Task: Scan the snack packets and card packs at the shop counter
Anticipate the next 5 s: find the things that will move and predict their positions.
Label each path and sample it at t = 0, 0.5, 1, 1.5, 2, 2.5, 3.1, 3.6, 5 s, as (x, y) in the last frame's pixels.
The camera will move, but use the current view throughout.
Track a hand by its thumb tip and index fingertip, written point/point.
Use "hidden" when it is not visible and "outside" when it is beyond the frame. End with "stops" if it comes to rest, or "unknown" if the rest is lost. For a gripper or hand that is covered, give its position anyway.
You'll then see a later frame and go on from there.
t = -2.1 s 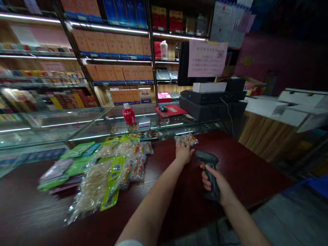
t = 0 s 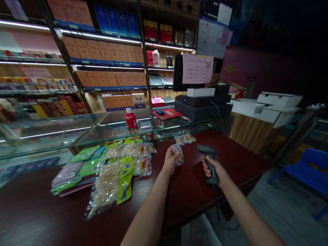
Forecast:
black handheld barcode scanner: (210, 161) (204, 170) (207, 175) (205, 174) (197, 167) (201, 168) (199, 171) (198, 172) (192, 166)
right hand: (206, 157)/(203, 159) (196, 170)/(198, 166) (197, 175)/(201, 172) (195, 174)/(199, 174) (187, 166)/(191, 166) (192, 169)/(195, 167) (189, 171)/(193, 169) (189, 173)/(192, 170) (183, 165)/(187, 167)

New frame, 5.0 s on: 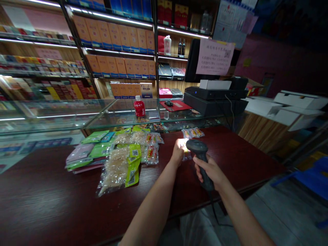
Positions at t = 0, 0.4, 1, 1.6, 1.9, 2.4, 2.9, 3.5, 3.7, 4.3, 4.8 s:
black handheld barcode scanner: (201, 159) (202, 158) (211, 155) (223, 156) (222, 155) (221, 153) (221, 154) stops
small clear packet with orange snack: (184, 148) (184, 147) (186, 149) (183, 145) (185, 138) (187, 129) (188, 132) stops
small clear packet with orange snack: (150, 139) (150, 139) (150, 139) (150, 139) (150, 139) (150, 139) (150, 139) (149, 139) (149, 139) (148, 139) (183, 144)
left hand: (189, 147)/(187, 140) (189, 147)/(186, 142) (188, 147)/(185, 142) (185, 141)/(181, 142) (189, 137)/(184, 132) (190, 127)/(185, 127) (191, 140)/(191, 129) (168, 137)/(166, 136) (154, 138)/(148, 138) (151, 138)/(145, 138) (189, 144)/(182, 141)
right hand: (193, 157)/(196, 159) (193, 156)/(196, 157) (203, 153)/(203, 154) (219, 151)/(216, 154) (218, 151)/(215, 153) (217, 149)/(214, 152) (217, 150)/(214, 152) stops

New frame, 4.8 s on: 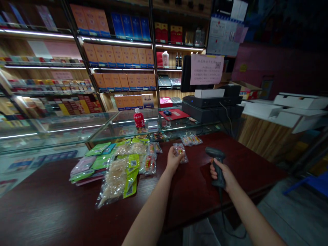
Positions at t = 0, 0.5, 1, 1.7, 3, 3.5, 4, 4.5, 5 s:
black handheld barcode scanner: (217, 164) (214, 166) (205, 171) (212, 166) (217, 161) (216, 160) (217, 161) (217, 164) (218, 165)
small clear packet with orange snack: (180, 153) (181, 153) (180, 154) (181, 154) (178, 139) (186, 140) (190, 140) stops
left hand: (185, 153)/(180, 149) (183, 152)/(181, 147) (183, 152)/(182, 149) (181, 150)/(180, 149) (181, 142)/(179, 143) (189, 140)/(186, 142) (189, 140)/(188, 141) (158, 151)/(157, 151) (154, 159)/(148, 155)
right hand: (213, 159)/(212, 161) (206, 164)/(207, 162) (196, 171)/(199, 171) (204, 164)/(205, 164) (212, 157)/(210, 160) (212, 156)/(210, 159) (212, 157)/(210, 160) (213, 160)/(211, 162) (213, 161)/(212, 162)

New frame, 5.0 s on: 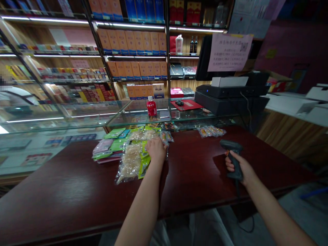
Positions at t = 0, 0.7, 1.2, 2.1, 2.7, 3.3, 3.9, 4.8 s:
black handheld barcode scanner: (234, 157) (234, 155) (233, 156) (216, 166) (212, 163) (233, 153) stops
small clear packet with orange snack: (163, 148) (181, 146) (184, 148) (185, 149) (185, 150) (185, 149) (190, 142) (197, 130)
left hand: (166, 146)/(159, 142) (181, 139)/(179, 138) (187, 144)/(184, 143) (187, 146)/(182, 143) (187, 144)/(182, 143) (187, 144)/(185, 140) (192, 141)/(183, 132) (199, 137)/(200, 131)
right hand: (229, 152)/(227, 154) (229, 151)/(227, 153) (227, 151)/(225, 152) (206, 167)/(208, 166) (203, 161)/(205, 163) (228, 149)/(226, 151) stops

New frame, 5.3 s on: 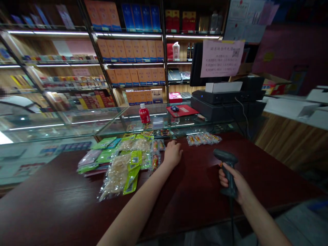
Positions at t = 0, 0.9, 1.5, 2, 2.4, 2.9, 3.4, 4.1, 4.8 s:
black handheld barcode scanner: (228, 169) (227, 170) (227, 169) (225, 169) (210, 172) (199, 176) (204, 174) (228, 170) (231, 169)
small clear packet with orange snack: (155, 146) (155, 146) (170, 144) (180, 153) (177, 154) (177, 155) (177, 156) (180, 154) (193, 135)
left hand: (181, 151)/(182, 148) (158, 149)/(157, 147) (170, 149)/(169, 143) (180, 156)/(175, 157) (180, 159)/(179, 151) (182, 158)/(178, 149) (181, 157)/(177, 150) (182, 155)/(177, 151) (195, 133)/(191, 132)
right hand: (222, 164)/(220, 166) (222, 165)/(221, 166) (222, 164)/(221, 166) (218, 166)/(219, 165) (202, 171)/(203, 165) (188, 176)/(194, 175) (193, 174)/(198, 172) (225, 167)/(221, 168) (226, 165)/(222, 167)

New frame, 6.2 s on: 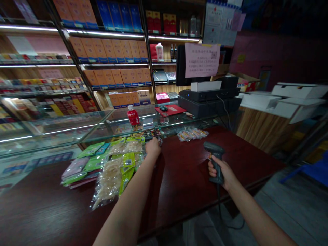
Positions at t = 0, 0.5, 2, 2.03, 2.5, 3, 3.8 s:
black handheld barcode scanner: (216, 160) (216, 160) (202, 166) (202, 166) (198, 164) (200, 165) (201, 161)
small clear packet with orange snack: (158, 141) (177, 149) (177, 152) stops
left hand: (159, 144)/(156, 142) (180, 153)/(179, 150) (180, 157)/(178, 149) (180, 157)/(177, 148) (179, 155)/(174, 145) (178, 155)/(177, 146) (180, 154)/(176, 147)
right hand: (211, 156)/(210, 158) (212, 156)/(210, 158) (193, 166)/(196, 170) (192, 165)/(195, 169) (189, 163)/(191, 164) (191, 163)/(194, 167) (193, 158)/(195, 161)

